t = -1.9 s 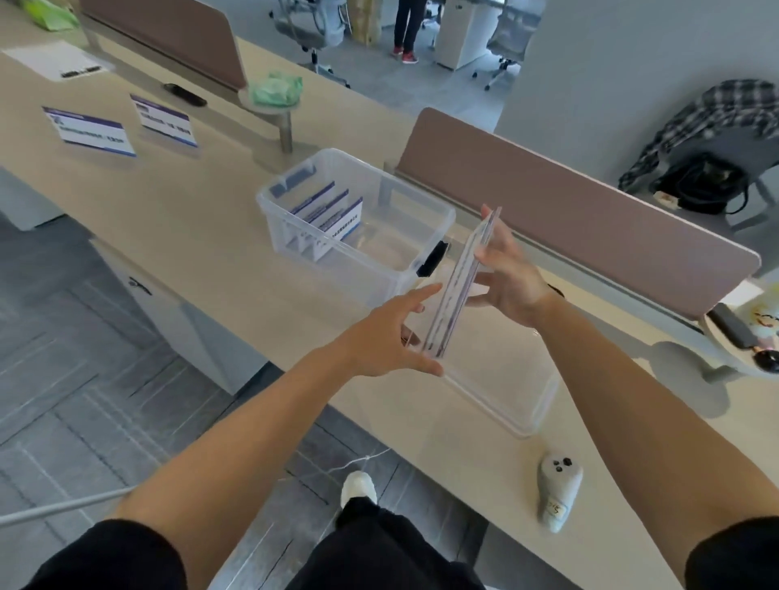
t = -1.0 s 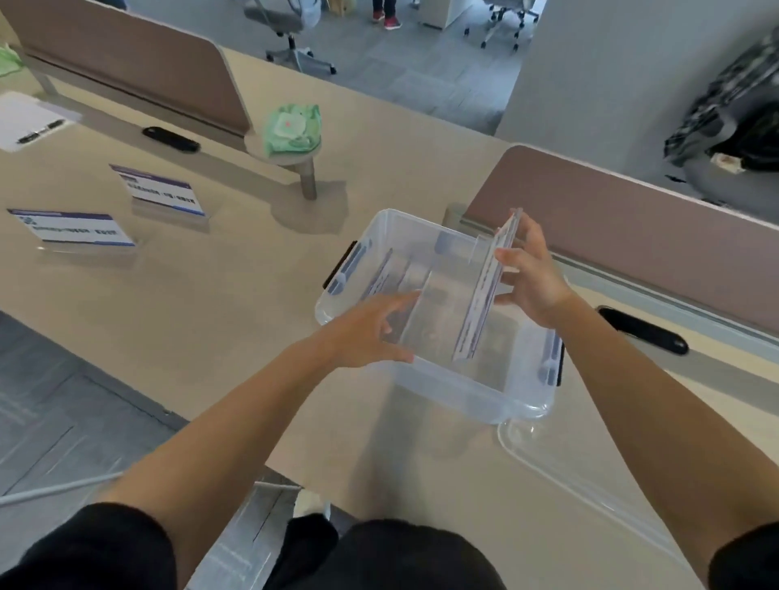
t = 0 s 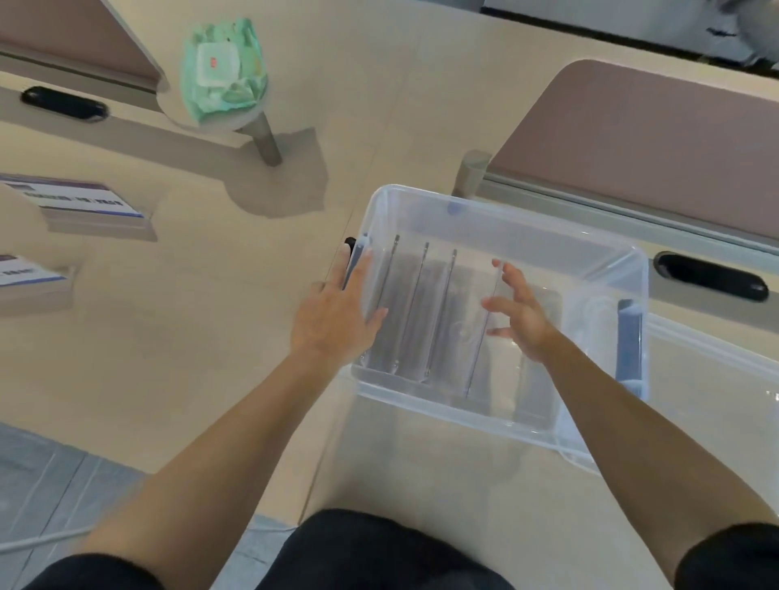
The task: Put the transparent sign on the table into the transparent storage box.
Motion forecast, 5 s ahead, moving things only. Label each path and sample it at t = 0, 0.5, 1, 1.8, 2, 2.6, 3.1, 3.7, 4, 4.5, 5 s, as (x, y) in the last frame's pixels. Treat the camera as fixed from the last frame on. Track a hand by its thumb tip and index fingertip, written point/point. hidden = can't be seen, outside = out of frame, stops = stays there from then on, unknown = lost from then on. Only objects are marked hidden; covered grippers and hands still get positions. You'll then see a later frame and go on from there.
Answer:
transparent sign with purple-edged card: (486, 330) (485, 332) (478, 331) (468, 324) stops
transparent sign with purple-edged card: (27, 274) (27, 274) (27, 274) (27, 274) (27, 274) (27, 274) (27, 274) (27, 274) (14, 273) (71, 275) (159, 280)
left hand: (384, 306)/(364, 246) (380, 306)/(365, 247) (374, 308)/(365, 249) (375, 311)/(366, 250) (375, 311)/(366, 250) (280, 314)/(276, 285) outside/(16, 332) outside outside outside (89, 310)/(96, 322)
right hand: (481, 302)/(487, 263) (475, 348)/(502, 277) (467, 363)/(483, 280) (452, 353)/(471, 273) (452, 354)/(472, 274) (372, 296)/(387, 291) (99, 312)/(132, 308) outside/(23, 247) outside (32, 256)/(42, 256) (104, 266)/(168, 233)

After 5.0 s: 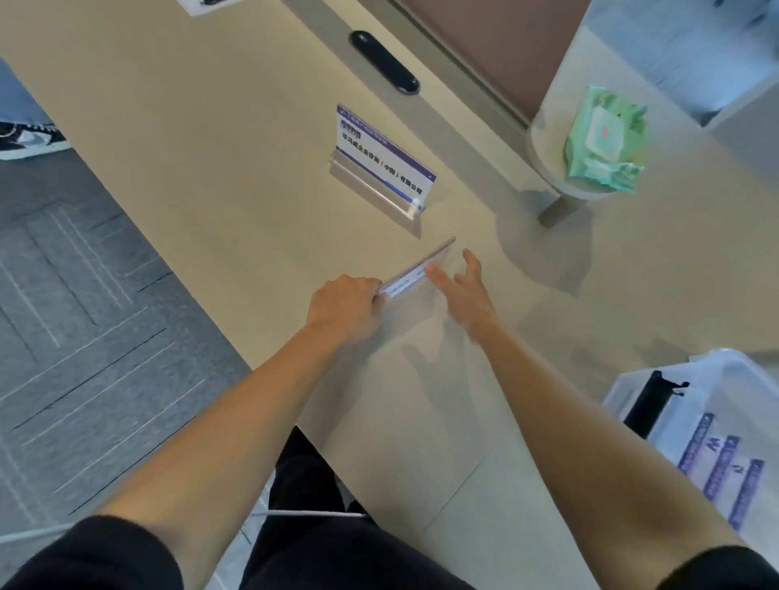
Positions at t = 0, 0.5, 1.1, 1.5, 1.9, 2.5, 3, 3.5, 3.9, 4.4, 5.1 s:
transparent sign with purple-edged card: (409, 277) (542, 269) outside outside outside (705, 522) (726, 542) (725, 535) (729, 535) (722, 547) (722, 547)
left hand: (381, 291)/(371, 301) (536, 349)/(532, 319) (713, 532)/outside outside (755, 533)/outside (697, 469)/(708, 402) (700, 471)/(709, 403) (699, 468)/(713, 404) (697, 467)/(713, 405) (707, 470)/(712, 409) (473, 391)/(472, 387)
right hand: (423, 262)/(463, 251) (565, 252)/(608, 208) outside outside outside (765, 517)/(777, 484) (758, 574)/outside (749, 572)/outside (749, 568)/outside outside (646, 477)/(636, 444)

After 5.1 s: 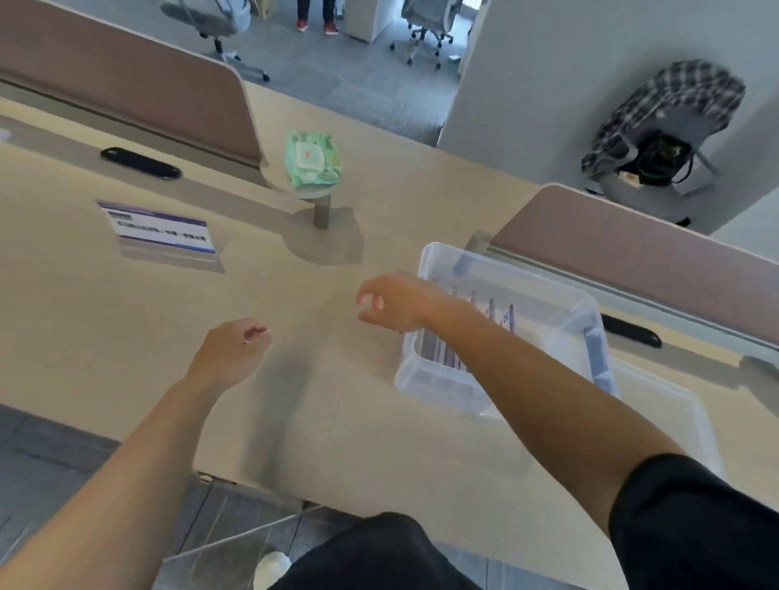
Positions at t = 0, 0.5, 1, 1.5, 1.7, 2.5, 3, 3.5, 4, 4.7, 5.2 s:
transparent sign with purple-edged card: (159, 230) (159, 230) (166, 233) (195, 238) (206, 235) (316, 215) (439, 203) (525, 259) (584, 298) (519, 353) (519, 367)
left hand: (268, 335)/(271, 335) (163, 296)/(157, 295) (120, 236)/(99, 215) (144, 225)/(142, 224) (173, 234)/(168, 245) (314, 235)/(306, 227) (426, 272)/(427, 189) (505, 350)/(534, 247) (583, 370)/(597, 296) (447, 330)/(445, 297) (450, 318)/(438, 282)
right hand: (359, 313)/(359, 304) (245, 266)/(253, 261) (188, 225)/(205, 213) (189, 208)/(189, 210) (174, 201)/(187, 186) (290, 181)/(312, 165) (437, 153)/(448, 136) (534, 200)/(536, 182) (608, 266)/(603, 236) (521, 323)/(527, 303) (518, 330)/(524, 317)

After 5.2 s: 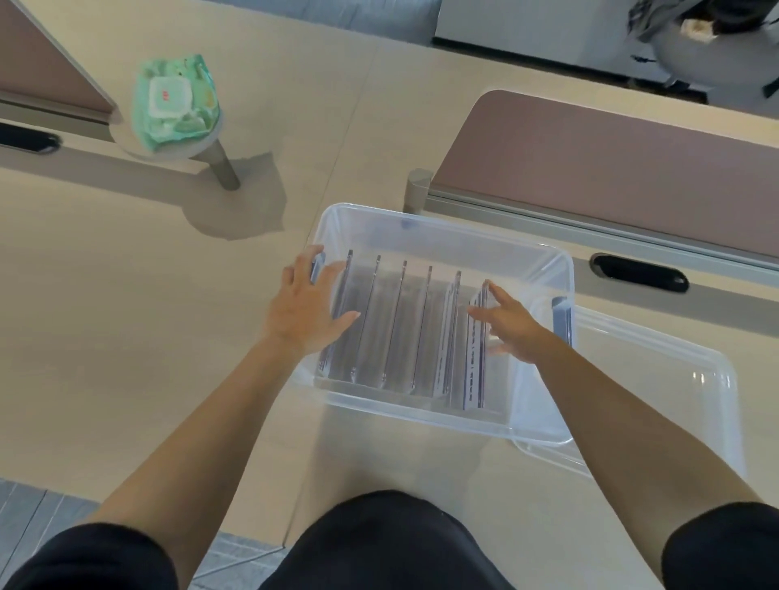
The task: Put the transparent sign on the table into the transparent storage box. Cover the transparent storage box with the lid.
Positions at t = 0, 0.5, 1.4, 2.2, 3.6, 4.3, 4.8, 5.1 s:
transparent sign with purple-edged card: (476, 347) (477, 345) (474, 336) (473, 339) (472, 318) stops
transparent storage box lid: (639, 398) (639, 398) (639, 398) (639, 398) (606, 407) (640, 383) (771, 400) (768, 483)
left hand: (357, 311)/(340, 262) (352, 310)/(339, 266) (348, 311)/(334, 272) (347, 315)/(333, 274) (610, 377)/(601, 314) (647, 345)/(637, 298) outside/(767, 334) outside/(756, 468)
right hand: (464, 308)/(481, 283) (476, 378)/(484, 303) (470, 355)/(481, 294) (469, 354)/(480, 296) (667, 384)/(675, 335) (706, 359)/(721, 321) outside outside

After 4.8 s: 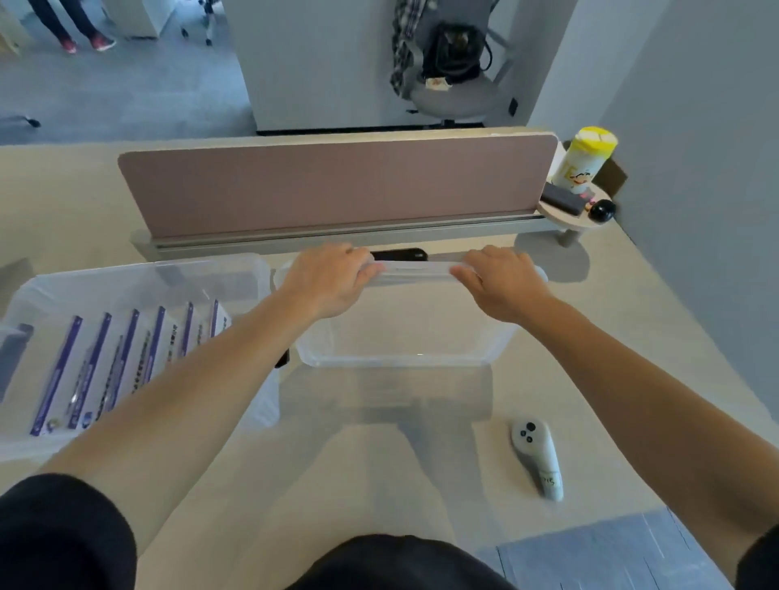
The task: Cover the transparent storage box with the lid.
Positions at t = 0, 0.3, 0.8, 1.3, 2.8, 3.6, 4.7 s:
transparent storage box lid: (405, 314) (406, 391) (432, 418) (449, 399) (66, 386) (104, 350) (114, 345)
left hand: (381, 263)/(366, 266) (380, 381)/(366, 365) (364, 411)/(340, 398) (385, 403)/(349, 381) outside outside (118, 329)/(112, 294)
right hand: (456, 266)/(466, 267) (464, 379)/(474, 367) (487, 457)/(494, 435) (518, 379)/(523, 362) (255, 345)/(254, 323) (256, 329)/(262, 306) (148, 329)/(167, 292)

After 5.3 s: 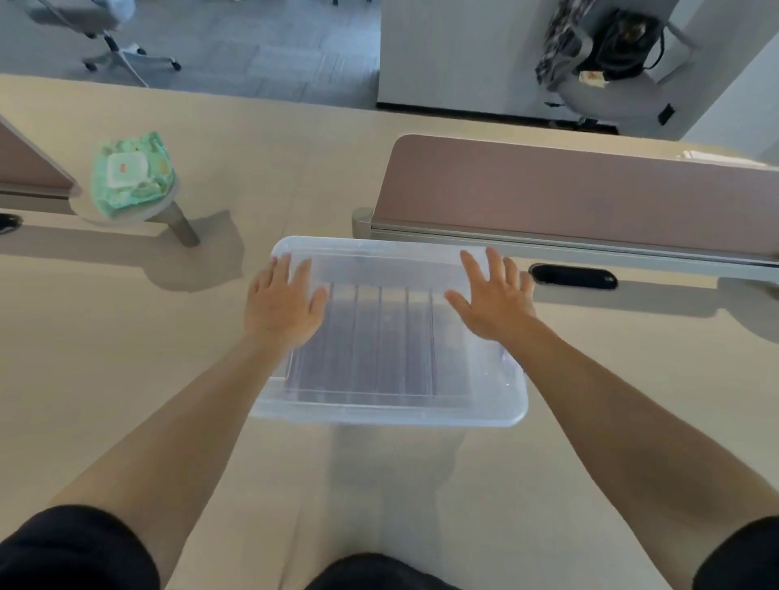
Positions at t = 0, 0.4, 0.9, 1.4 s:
left hand: (318, 290)/(302, 263) (264, 281)/(270, 325) (312, 286)/(252, 291) (343, 304)/(255, 292)
right hand: (450, 291)/(466, 253) (494, 290)/(500, 321) (454, 297)/(496, 303) (443, 310)/(499, 300)

